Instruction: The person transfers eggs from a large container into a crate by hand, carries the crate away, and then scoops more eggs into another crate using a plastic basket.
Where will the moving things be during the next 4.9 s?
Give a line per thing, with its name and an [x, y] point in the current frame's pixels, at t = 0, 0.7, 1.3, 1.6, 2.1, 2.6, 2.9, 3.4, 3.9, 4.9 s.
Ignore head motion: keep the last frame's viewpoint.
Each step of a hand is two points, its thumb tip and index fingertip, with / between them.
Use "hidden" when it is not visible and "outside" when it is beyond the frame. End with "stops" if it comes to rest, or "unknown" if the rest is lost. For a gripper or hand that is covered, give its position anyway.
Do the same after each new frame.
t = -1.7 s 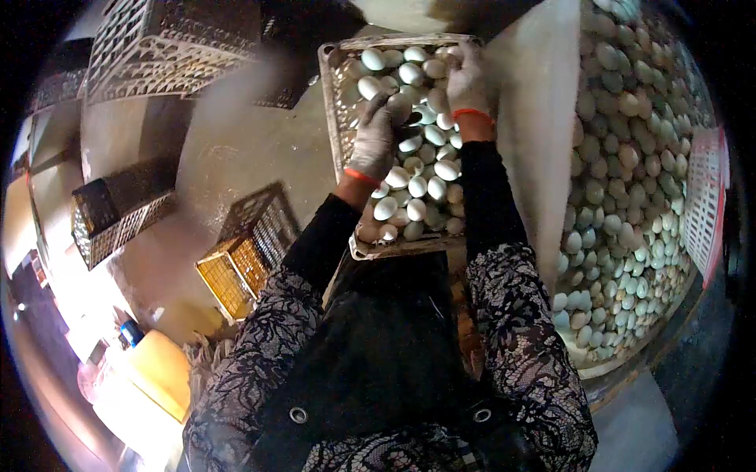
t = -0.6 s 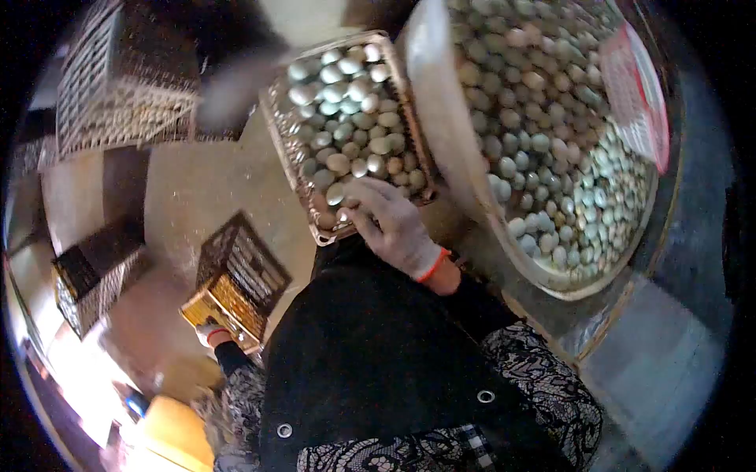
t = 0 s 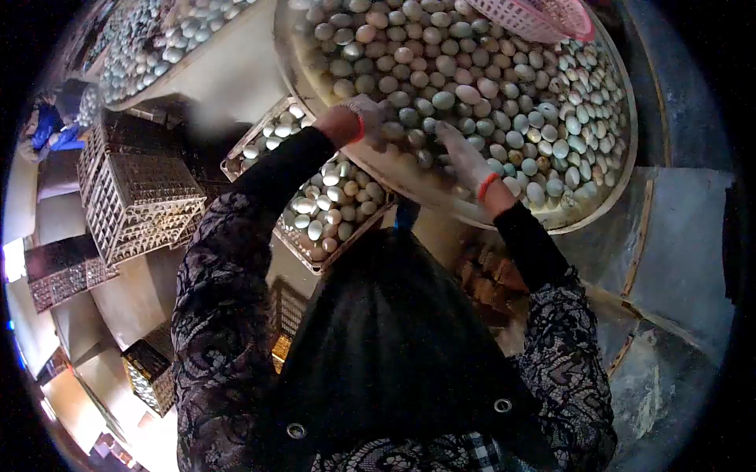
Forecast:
handful of pale eggs: hidden [397, 130] [383, 95] [268, 176] [277, 179] hidden hidden hidden hidden hidden
left hand: [374, 130]/[376, 119] [407, 118]/[393, 105] [408, 106]/[379, 80] [279, 168]/[256, 153] [280, 182]/[266, 172] [265, 175]/[255, 159] [257, 165]/[245, 150] [267, 157]/[260, 142] [372, 103]/[375, 73] [382, 89]/[385, 88]
right hand: [437, 138]/[436, 124] [399, 105]/[392, 118] [400, 78]/[395, 79] [257, 159]/[259, 149] [278, 182]/[275, 169] [284, 174]/[274, 160] [270, 178]/[259, 162] [274, 188]/[264, 174] [410, 97]/[409, 91] [390, 97]/[392, 84]

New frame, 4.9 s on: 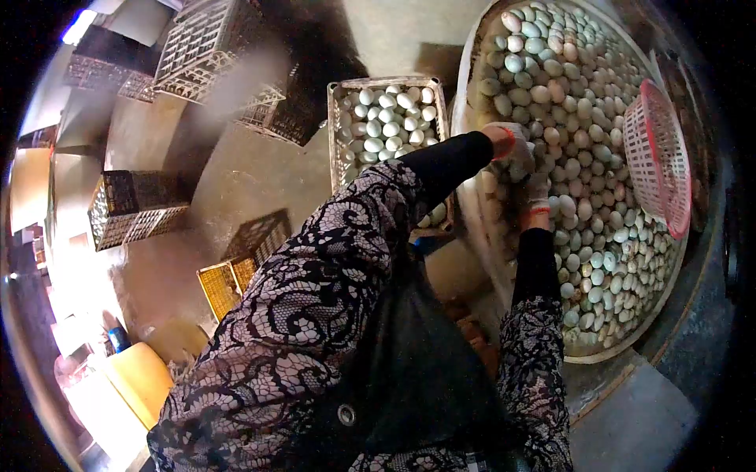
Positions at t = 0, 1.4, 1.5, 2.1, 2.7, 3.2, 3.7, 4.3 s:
handful of pale eggs: [522, 169] [376, 165] hidden hidden hidden hidden hidden hidden
left hand: [516, 145]/[518, 145] [379, 172]/[376, 147] [377, 166]/[377, 142] [367, 151]/[371, 128] [373, 150]/[374, 129] [380, 165]/[384, 145] [461, 148]/[476, 132] [533, 191]/[530, 172]
right hand: [521, 159]/[527, 149] [378, 169]/[378, 154] [386, 156]/[392, 144] [413, 114]/[424, 104] [397, 95]/[406, 80] [396, 104]/[408, 88] [499, 178]/[505, 167] [544, 191]/[547, 184]

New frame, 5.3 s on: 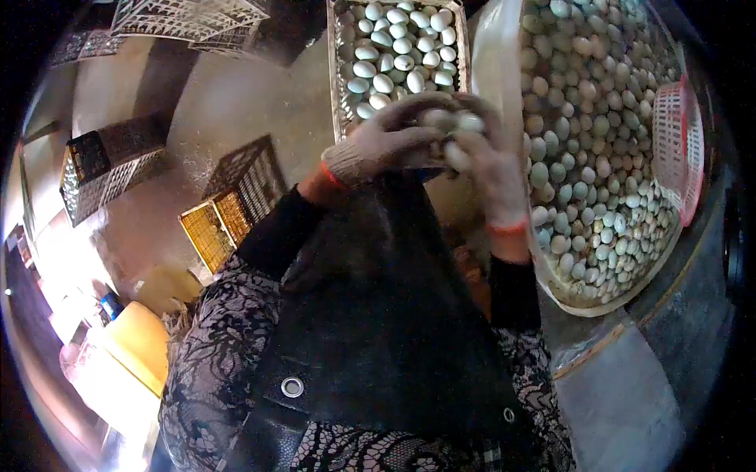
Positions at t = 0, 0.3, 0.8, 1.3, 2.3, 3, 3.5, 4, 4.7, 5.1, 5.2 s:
handful of pale eggs: [451, 132] [404, 127] hidden hidden hidden hidden hidden hidden hidden hidden hidden
pale duck egg: hidden hidden hidden hidden hidden [560, 178] [447, 172] [428, 136] hidden hidden hidden
left hand: [439, 136]/[446, 103] [390, 142]/[389, 114] [384, 131]/[385, 119] [446, 91]/[450, 78] [434, 110]/[442, 89] [540, 171]/[534, 167] [407, 110]/[410, 85] [397, 156]/[405, 135] [464, 152]/[481, 127] [539, 165]/[545, 159] [539, 165]/[542, 159]
right hand: [456, 133]/[463, 102] [408, 128]/[428, 115] [444, 114]/[450, 102] [460, 118]/[456, 117] [433, 151]/[435, 140] [555, 178]/[563, 164] [446, 180]/[456, 157] [420, 158]/[411, 148] [556, 197]/[566, 183] [543, 185]/[552, 170] [553, 186]/[562, 172]

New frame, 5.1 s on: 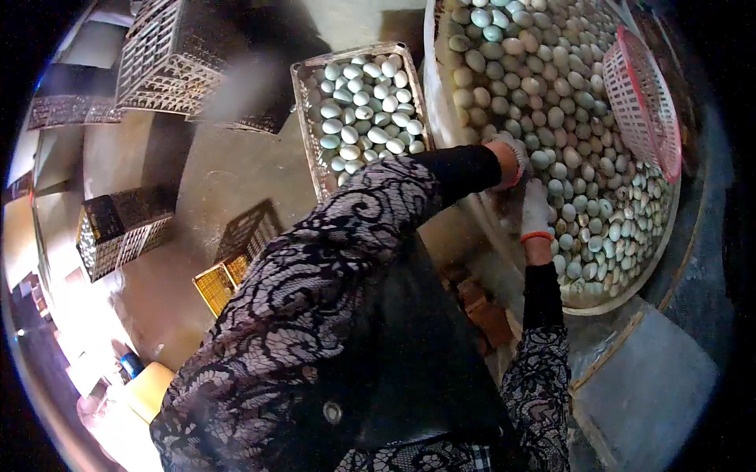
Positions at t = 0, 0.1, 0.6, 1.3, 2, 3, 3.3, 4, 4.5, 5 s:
pale duck eggs: hidden hidden [516, 169] [479, 99] [328, 70] hidden hidden hidden hidden hidden
pale duck egg: hidden hidden hidden [539, 167] [372, 76] [396, 103] [401, 154] hidden hidden hidden
pale duck egg: hidden hidden hidden hidden hidden hidden hidden [368, 143] [219, 284] hidden
left hand: [502, 175]/[507, 168] [503, 175]/[505, 169] [499, 185]/[506, 180] [479, 117]/[475, 87] [315, 76]/[322, 67] [324, 93]/[324, 82] [369, 86]/[375, 70] [372, 137]/[373, 134] [219, 277]/[223, 274] [246, 239]/[243, 237]
right hand: [518, 195]/[524, 179] [524, 192]/[530, 176] [527, 177]/[525, 163] [535, 175]/[536, 160] [367, 84]/[382, 67] [388, 98]/[396, 86] [405, 137]/[405, 133] [378, 145]/[386, 136] [455, 128]/[457, 116] [465, 141]/[482, 112]

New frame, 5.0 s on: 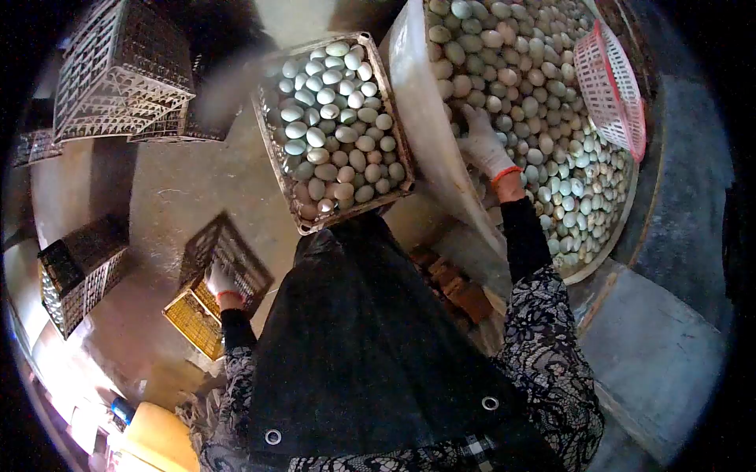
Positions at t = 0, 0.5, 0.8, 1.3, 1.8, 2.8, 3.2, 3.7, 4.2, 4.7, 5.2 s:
pale blue duck egg: hidden hidden hidden [506, 173] [368, 119] hidden hidden hidden hidden hidden hidden
left hand: [215, 264]/[210, 262] [471, 123]/[478, 114] [449, 123]/[446, 117] [417, 88]/[413, 63] [347, 114]/[350, 99] [313, 123]/[305, 97] [319, 114]/[318, 95] [329, 123]/[334, 99] [323, 123]/[321, 102] [320, 134]/[317, 109] [313, 134]/[308, 111]
right hand: [446, 137]/[460, 105] [455, 136]/[444, 124] [456, 156]/[449, 136] [500, 180]/[512, 153] [361, 133]/[356, 117] [351, 100]/[350, 79] [341, 109]/[342, 90] [338, 133]/[336, 112] [344, 115]/[352, 94] [342, 118]/[347, 99] [346, 186]/[343, 176]

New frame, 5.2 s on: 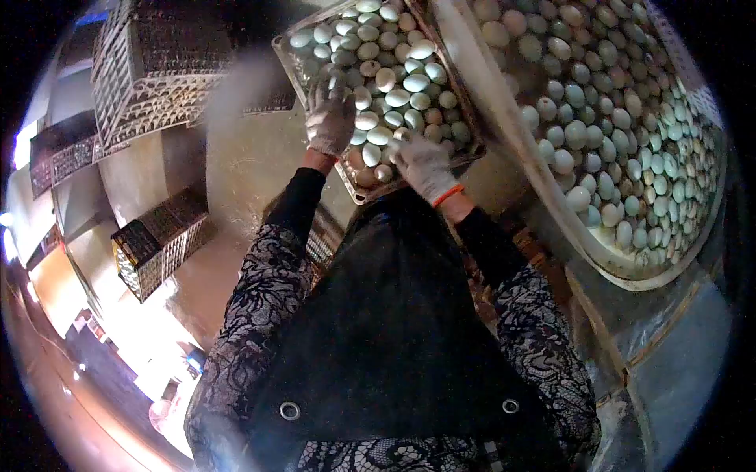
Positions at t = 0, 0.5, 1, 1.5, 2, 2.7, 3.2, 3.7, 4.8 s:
beige plastic egg crate: [380, 92] [380, 92] [381, 86] [383, 96] [344, 142] [184, 241] [131, 260] [124, 274] [129, 284]
left hand: [354, 98]/[343, 75] [329, 44]/[326, 23] [333, 11]/[340, 9] [348, 26]/[347, 22] [239, 85]/[247, 89] [152, 291]/[164, 287] [140, 309]/[144, 306] [129, 322]/[137, 317] [132, 316]/[142, 312]
right hand: [397, 152]/[393, 141] [390, 161]/[381, 142] [394, 166]/[402, 146] [432, 171]/[439, 165] [456, 189]/[449, 175] [149, 175]/[168, 163] [85, 215]/[99, 210] [83, 216]/[97, 208] [87, 221]/[101, 215]

